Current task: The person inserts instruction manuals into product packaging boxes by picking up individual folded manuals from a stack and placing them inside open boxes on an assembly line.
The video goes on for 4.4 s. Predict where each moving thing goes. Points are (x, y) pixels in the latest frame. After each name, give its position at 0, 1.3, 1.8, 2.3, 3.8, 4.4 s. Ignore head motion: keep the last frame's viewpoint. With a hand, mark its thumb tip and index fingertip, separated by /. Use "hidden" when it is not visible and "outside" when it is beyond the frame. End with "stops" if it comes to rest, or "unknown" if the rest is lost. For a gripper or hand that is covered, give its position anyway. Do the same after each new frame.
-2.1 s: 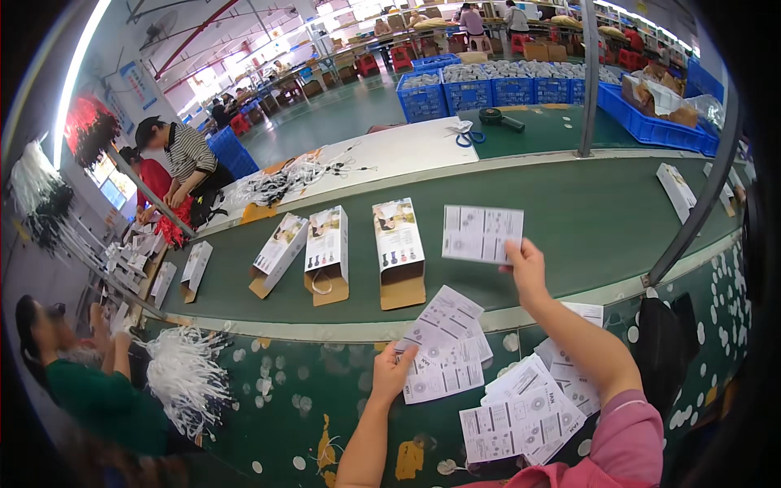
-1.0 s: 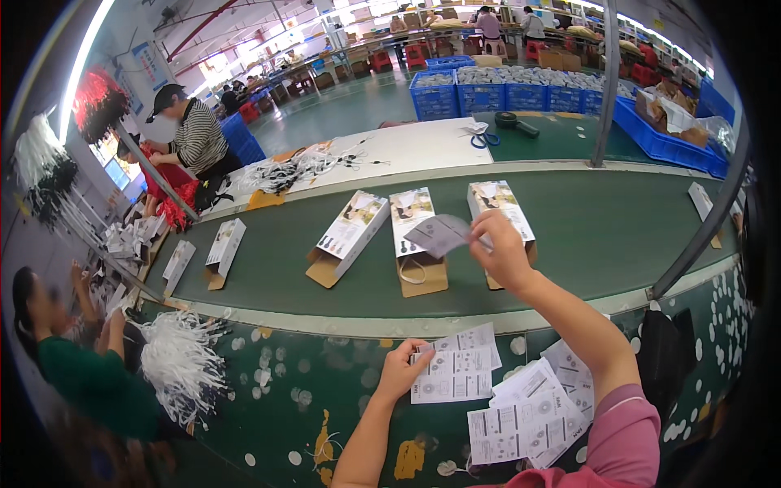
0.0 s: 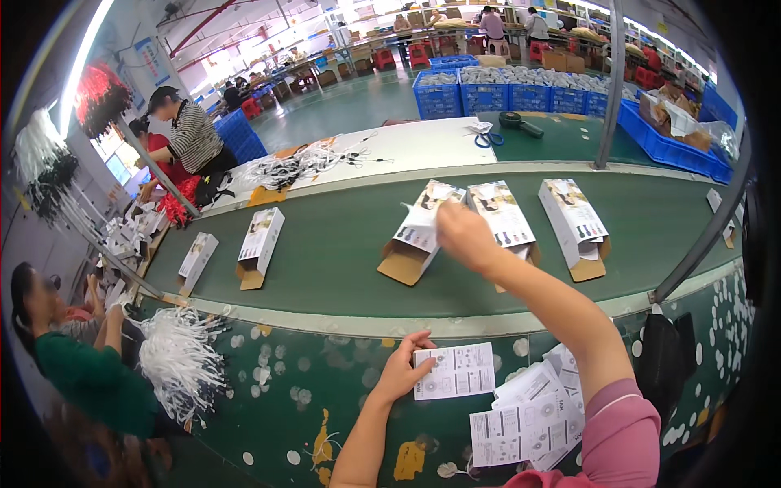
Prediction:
folded instruction manual: (422, 221) (455, 254) hidden hidden hidden hidden
folded instruction manual: (454, 371) (369, 325) (343, 296) (313, 293) (199, 271) (199, 271)
folded instruction manual: hidden (373, 373) (343, 364) (319, 342) (287, 286) (244, 247)
folded instruction manual: hidden hidden hidden hidden (260, 330) (241, 325)
left hand: (434, 359)/(427, 335) (354, 356)/(348, 337) (325, 355)/(328, 347) (296, 338)/(300, 333) (242, 333)/(248, 324) (223, 330)/(231, 335)
right hand: (443, 229)/(444, 222) (403, 316)/(409, 316) (387, 292)/(394, 294) (364, 291)/(372, 293) (279, 285)/(285, 287) (225, 270)/(227, 266)

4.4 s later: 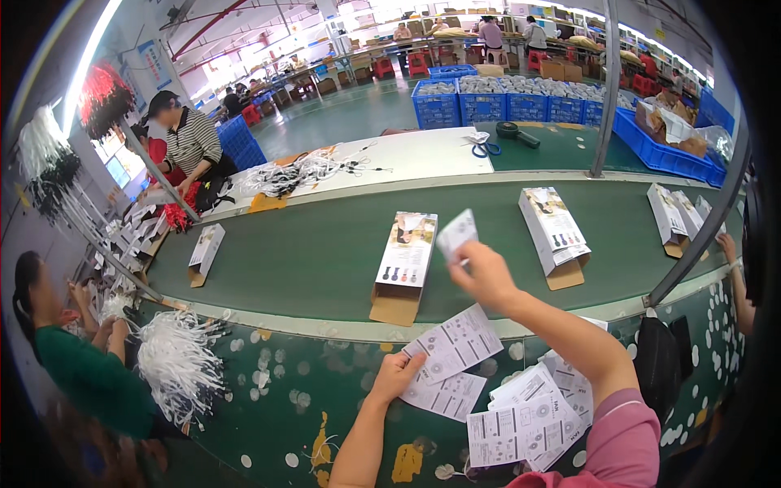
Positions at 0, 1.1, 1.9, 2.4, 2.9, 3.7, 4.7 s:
folded instruction manual: (458, 235) (485, 277) (485, 277) (485, 277) (485, 277) hidden hidden
folded instruction manual: (453, 343) (398, 319) (391, 290) (398, 287) (384, 279) (365, 267) (362, 242)
folded instruction manual: (445, 394) (400, 376) (378, 343) (379, 343) (382, 346) (365, 323) (364, 314)
left hand: (422, 356)/(425, 361) (384, 360)/(382, 351) (342, 333)/(343, 334) (346, 334)/(343, 327) (350, 337)/(348, 329) (337, 320)/(339, 317) (335, 320)/(341, 316)
right hand: (455, 267)/(461, 261) (430, 315)/(432, 309) (405, 291)/(411, 285) (413, 289)/(420, 283) unknown

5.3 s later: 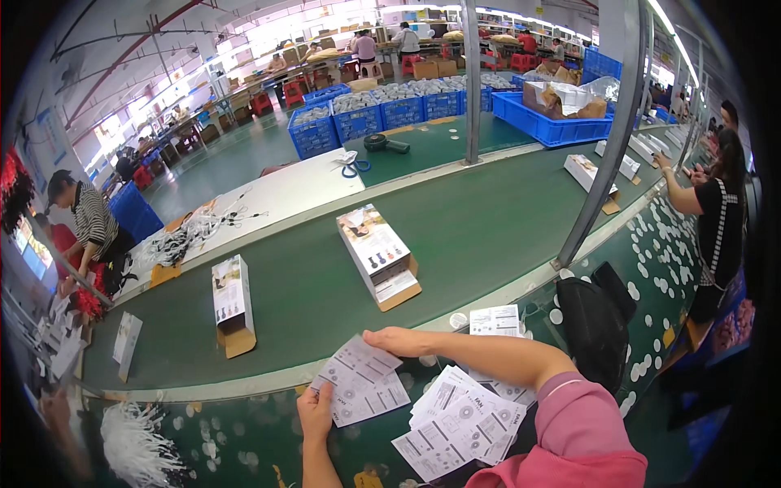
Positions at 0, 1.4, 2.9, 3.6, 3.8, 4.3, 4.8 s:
folded instruction manual: (356, 368) (250, 332) (239, 439) (181, 459) (182, 455) (164, 462) (156, 428)
folded instruction manual: (376, 399) (243, 316) (138, 367) (138, 367) hidden hidden hidden
stack of instruction manuals: (460, 426) (460, 426) (283, 457) (218, 449) (205, 448) (172, 446) (172, 446)
left hand: (328, 385)/(332, 381) (260, 321)/(256, 324) (197, 482)/(209, 460) (166, 449)/(178, 430) (142, 433)/(164, 424) (141, 453)/(130, 439) (125, 408)/(124, 384)
right hand: (361, 339)/(364, 353) (269, 336)/(282, 333) (295, 437)/(299, 425) (224, 468)/(228, 458) (233, 468)/(237, 457) (219, 479)/(226, 466) (192, 416)/(198, 401)

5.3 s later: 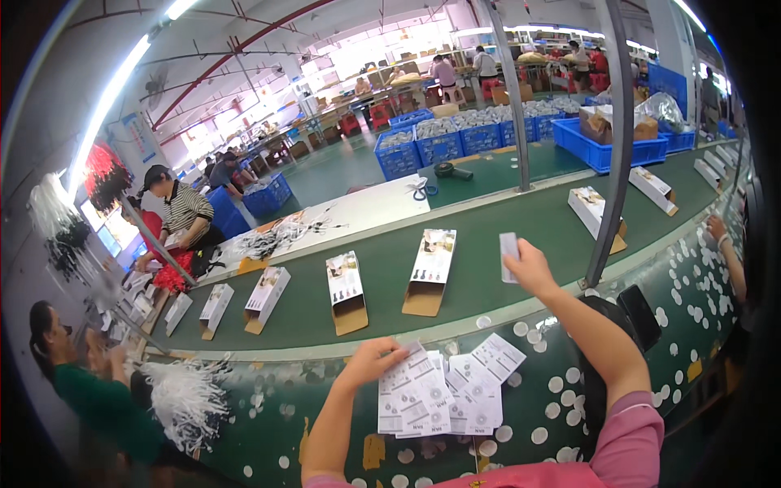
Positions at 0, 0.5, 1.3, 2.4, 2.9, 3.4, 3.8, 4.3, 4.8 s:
folded instruction manual: (509, 257) (442, 287) (431, 284) (431, 284) hidden hidden hidden hidden hidden
folded instruction manual: (412, 381) (312, 313) (344, 298) (313, 285) (313, 285) (313, 285) (313, 285) (313, 285) hidden
folded instruction manual: (493, 360) (493, 360) (398, 390) (311, 384) (293, 378) (264, 290) (279, 297) (247, 302) (247, 302)
folded instruction manual: hidden (401, 406) (401, 406) (258, 397) (240, 390) (228, 371) (213, 321) (216, 308) (207, 306)
folded instruction manual: hidden hidden hidden hidden hidden (289, 409) (289, 409) (268, 407) (250, 404)
black bag: (604, 348) (604, 348) (604, 348) (541, 415) (577, 425) stops
left hand: (405, 352)/(399, 352) (301, 322)/(304, 313) (351, 315)/(351, 308) (247, 372)/(268, 358) (238, 374)/(241, 361) (225, 353)/(228, 356) (209, 331)/(214, 327) (226, 323)/(228, 316) (209, 338)/(217, 333)
right hand: (507, 257)/(516, 255) (438, 298)/(439, 292) (399, 382)/(416, 373) (443, 437)/(434, 412) (296, 381)/(320, 378) (282, 288)/(289, 290) (290, 310)/(293, 306) (226, 378)/(236, 363) (215, 369)/(225, 367)

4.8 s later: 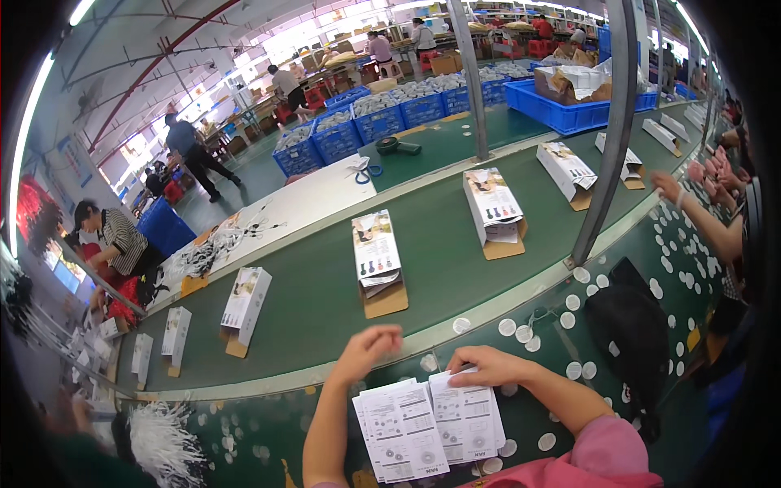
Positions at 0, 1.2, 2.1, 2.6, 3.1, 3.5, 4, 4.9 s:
folded instruction manual: (409, 429) (315, 418) (240, 328) (212, 341) stops
folded instruction manual: (466, 415) (385, 448) (319, 372) (281, 380) (250, 384) (227, 387) (199, 384) (135, 370)
folded instruction manual: hidden hidden (275, 449) (275, 449) (237, 443) (227, 434) (178, 368) (153, 367)
left hand: (392, 346)/(397, 331) (288, 403)/(294, 400) (248, 339)/(250, 332) (232, 365)/(238, 351) (188, 433)/(199, 418) (178, 415)/(185, 413) (155, 383)/(159, 382) (135, 380)/(141, 379)
right hand: (454, 385)/(455, 373) (354, 412)/(357, 399) (334, 369)/(343, 376) (299, 379)/(306, 385) (273, 387)/(279, 386) (253, 391)/(259, 390) (230, 386)/(235, 389) (155, 417)/(166, 410)

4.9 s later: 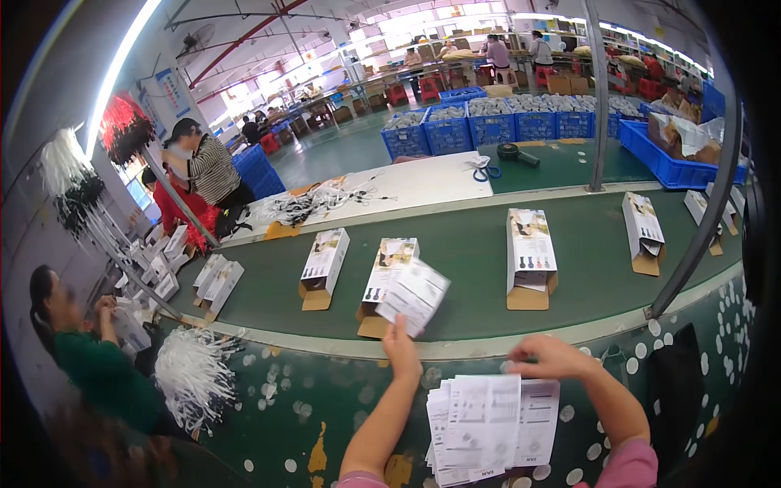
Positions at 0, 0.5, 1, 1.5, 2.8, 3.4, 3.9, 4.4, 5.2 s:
folded instruction manual: (412, 296) (400, 307) hidden hidden hidden hidden hidden hidden hidden
folded instruction manual: (538, 421) (486, 428) (430, 431) (376, 436) (337, 281) (297, 287) (297, 287) (297, 287) hidden
folded instruction manual: hidden hidden hidden hidden (270, 407) (244, 397) (225, 384) (214, 360) (210, 305)
folded instruction manual: (483, 421) (483, 421) (483, 421) (349, 423) (250, 397) (226, 383) (208, 373) (190, 362) (170, 357)
left hand: (395, 314)/(406, 313) (389, 326)/(388, 327) (393, 335)/(394, 321) (350, 399)/(352, 363) (257, 377)/(262, 362) (230, 357)/(233, 354) (211, 359)/(217, 349) (194, 340)/(197, 337) (177, 342)/(174, 338)
right hand: (512, 373)/(513, 360) (496, 409)/(497, 384) (451, 406)/(459, 392) (408, 405)/(418, 394) (351, 296)/(353, 287) (263, 387)/(275, 375) (249, 371)/(258, 372) (235, 349)/(245, 353) (227, 320)/(231, 318)

